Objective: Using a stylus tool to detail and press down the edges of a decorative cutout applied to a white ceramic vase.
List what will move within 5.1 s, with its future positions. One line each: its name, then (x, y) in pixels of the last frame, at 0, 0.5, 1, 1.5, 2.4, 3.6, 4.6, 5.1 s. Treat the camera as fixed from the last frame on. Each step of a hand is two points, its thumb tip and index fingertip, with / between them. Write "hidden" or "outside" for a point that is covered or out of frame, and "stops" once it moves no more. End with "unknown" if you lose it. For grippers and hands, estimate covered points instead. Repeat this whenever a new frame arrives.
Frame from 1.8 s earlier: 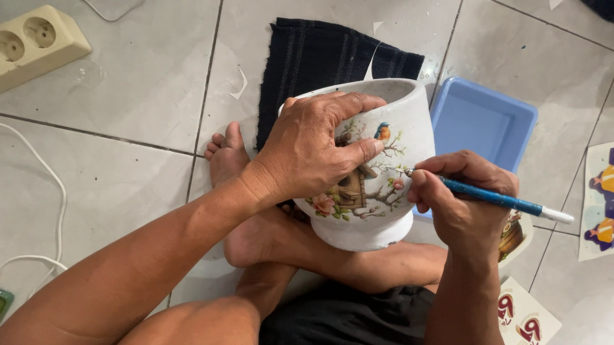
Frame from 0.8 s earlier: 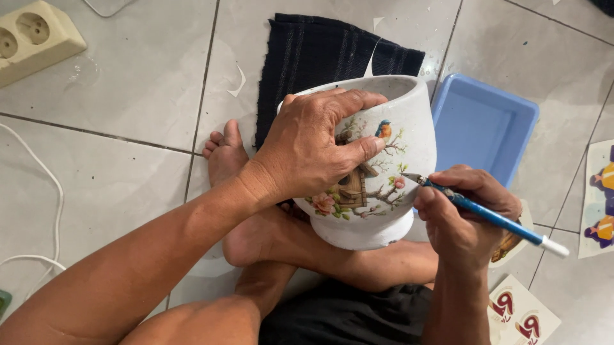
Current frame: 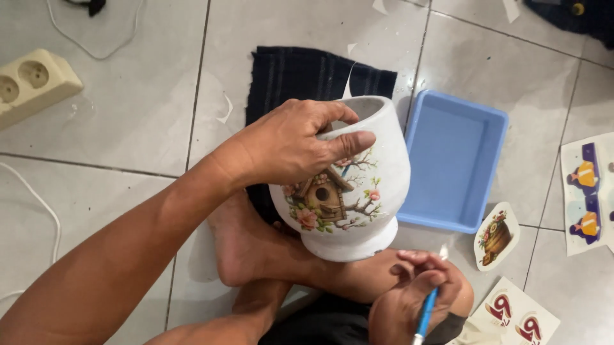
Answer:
white ceramic vase with birdhouse decal: (342, 178) (343, 187) (336, 170) (330, 153) (338, 140) stops
blue stylus craft knife: (429, 305) (429, 301) (449, 142) (437, 254) (412, 228) (396, 210) (411, 220) (406, 223)
left hand: (369, 141)/(356, 123) (347, 134)/(332, 169) (310, 242)/(322, 248) (345, 226)/(367, 148) (342, 227)/(367, 146) (339, 228)/(368, 144) (346, 225)/(368, 144) (348, 223)/(368, 145)
right hand: (441, 278)/(433, 261) (436, 269)/(429, 257) (438, 110)/(424, 107) (412, 223)/(415, 200) (371, 199)/(380, 187) (367, 190)/(374, 180) (370, 199)/(378, 185) (372, 199)/(379, 187)

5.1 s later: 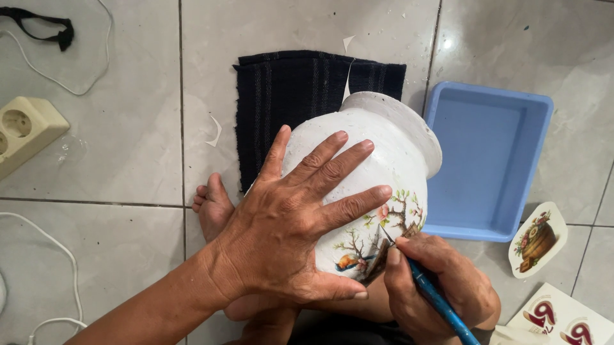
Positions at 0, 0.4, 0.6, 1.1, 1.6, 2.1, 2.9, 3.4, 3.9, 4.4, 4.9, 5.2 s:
blue stylus craft knife: (436, 297) (446, 296) (448, 296) (469, 290) (477, 297) (503, 207) (501, 206) (500, 175) (501, 173) (511, 223) (494, 275) (491, 275)
right hand: (395, 255)/(404, 243) (395, 255)/(405, 246) (398, 256)/(405, 245) (403, 253)/(411, 241) (410, 258)/(418, 251) (413, 228)/(416, 210) (409, 226)/(413, 210) (406, 217)/(412, 201) (412, 215)/(417, 198) (447, 228)/(453, 202) (410, 237)/(420, 229) (407, 234)/(415, 231)

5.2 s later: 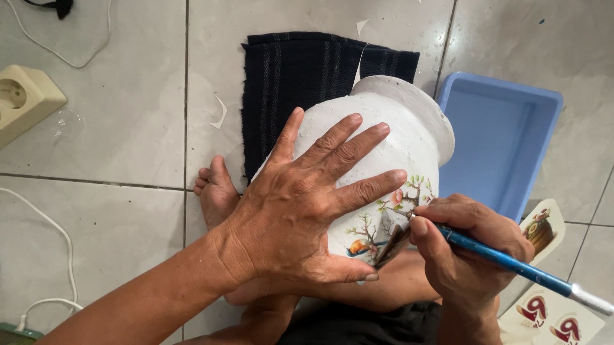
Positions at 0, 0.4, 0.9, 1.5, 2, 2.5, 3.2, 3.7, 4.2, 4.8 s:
blue stylus craft knife: (501, 259) (500, 261) (502, 271) (470, 276) (473, 279) (518, 225) (509, 220) (508, 220) (510, 201) (517, 211)
left hand: (363, 275)/(402, 181) (362, 276)/(403, 180) (363, 274)/(403, 180) (390, 270)/(395, 169) (379, 248)/(393, 169) (387, 257)/(395, 165) stops
right hand: (416, 219)/(424, 216) (412, 217)/(421, 215) (414, 217)/(425, 222) (410, 217)/(418, 224) (415, 217)/(422, 225) (427, 212)/(435, 208) (418, 204)/(426, 203) (418, 203)/(430, 203) (421, 204)/(428, 196) (432, 196)/(438, 200)

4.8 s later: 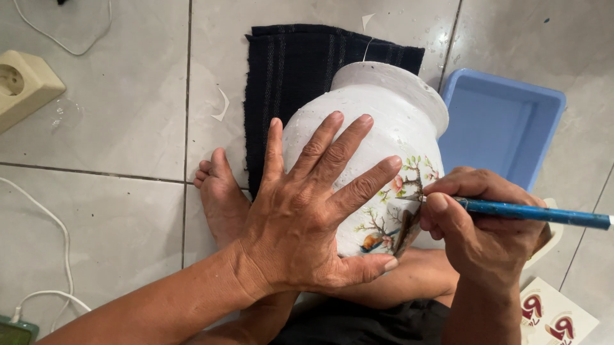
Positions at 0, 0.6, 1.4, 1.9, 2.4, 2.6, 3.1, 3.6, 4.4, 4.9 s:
blue stylus craft knife: (516, 211) (465, 279) (457, 280) (461, 294) (450, 284) (447, 284) (439, 289) (400, 292) (442, 287) (442, 285)
left hand: (390, 259)/(397, 161) (388, 256)/(392, 163) (387, 254)/(391, 162) (389, 262)/(391, 160) (364, 278)/(390, 164) (360, 277)/(389, 163) (360, 274)/(388, 163) (361, 283)/(389, 163) (363, 279)/(390, 164) (365, 276)/(392, 164)
right hand: (432, 195)/(438, 198) (415, 217)/(423, 226) (409, 213)/(415, 230) (414, 228)/(420, 237) (407, 218)/(413, 232) (403, 214)/(410, 232) (409, 222)/(412, 241) (381, 223)/(390, 236) (398, 230)/(411, 234) (395, 222)/(405, 229)

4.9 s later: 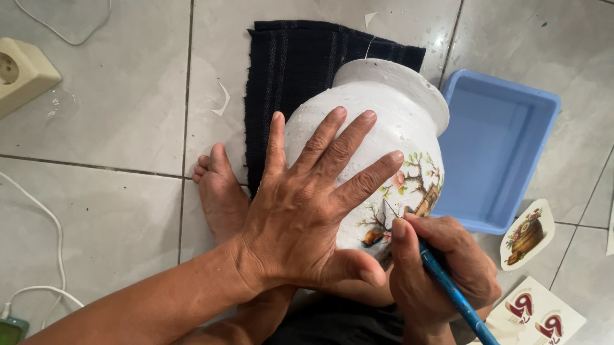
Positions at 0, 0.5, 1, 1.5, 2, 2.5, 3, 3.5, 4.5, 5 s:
blue stylus craft knife: (447, 284) (470, 275) (484, 266) (511, 272) (487, 280) (480, 268) (488, 267) (489, 260) (493, 265) (487, 270)
left hand: (376, 272)/(400, 161) (376, 271)/(400, 163) (379, 271)/(401, 159) (384, 269)/(400, 160) (398, 262)/(401, 159) (395, 259)/(400, 159) (396, 256)/(400, 157) stops
right hand: (400, 220)/(410, 227) (409, 221)/(416, 222) (411, 218)/(419, 216) (461, 226)/(461, 223) (422, 227)/(440, 217) (415, 216)/(425, 208) (420, 215)/(431, 209) (419, 213)/(424, 204) (427, 215)/(430, 210) (420, 219)/(427, 213)

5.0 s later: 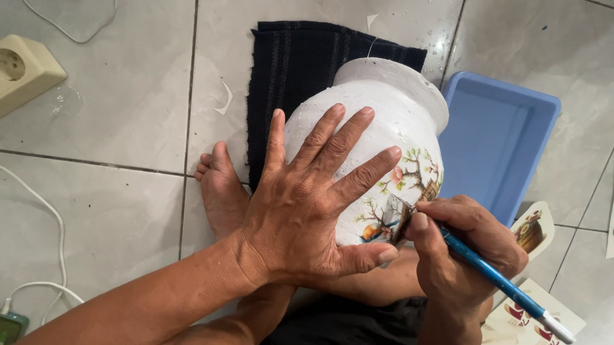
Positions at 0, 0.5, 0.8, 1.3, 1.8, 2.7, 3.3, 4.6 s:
blue stylus craft knife: (484, 267) (491, 266) (493, 268) (496, 267) (501, 242) (527, 230) (499, 250) (485, 260)
right hand: (417, 217)/(425, 212) (429, 214)/(437, 210) (430, 217)/(436, 213) (431, 218)/(438, 213) (433, 208)/(439, 203) (450, 208)/(456, 200) (433, 216)/(439, 209) (413, 218)/(420, 210)

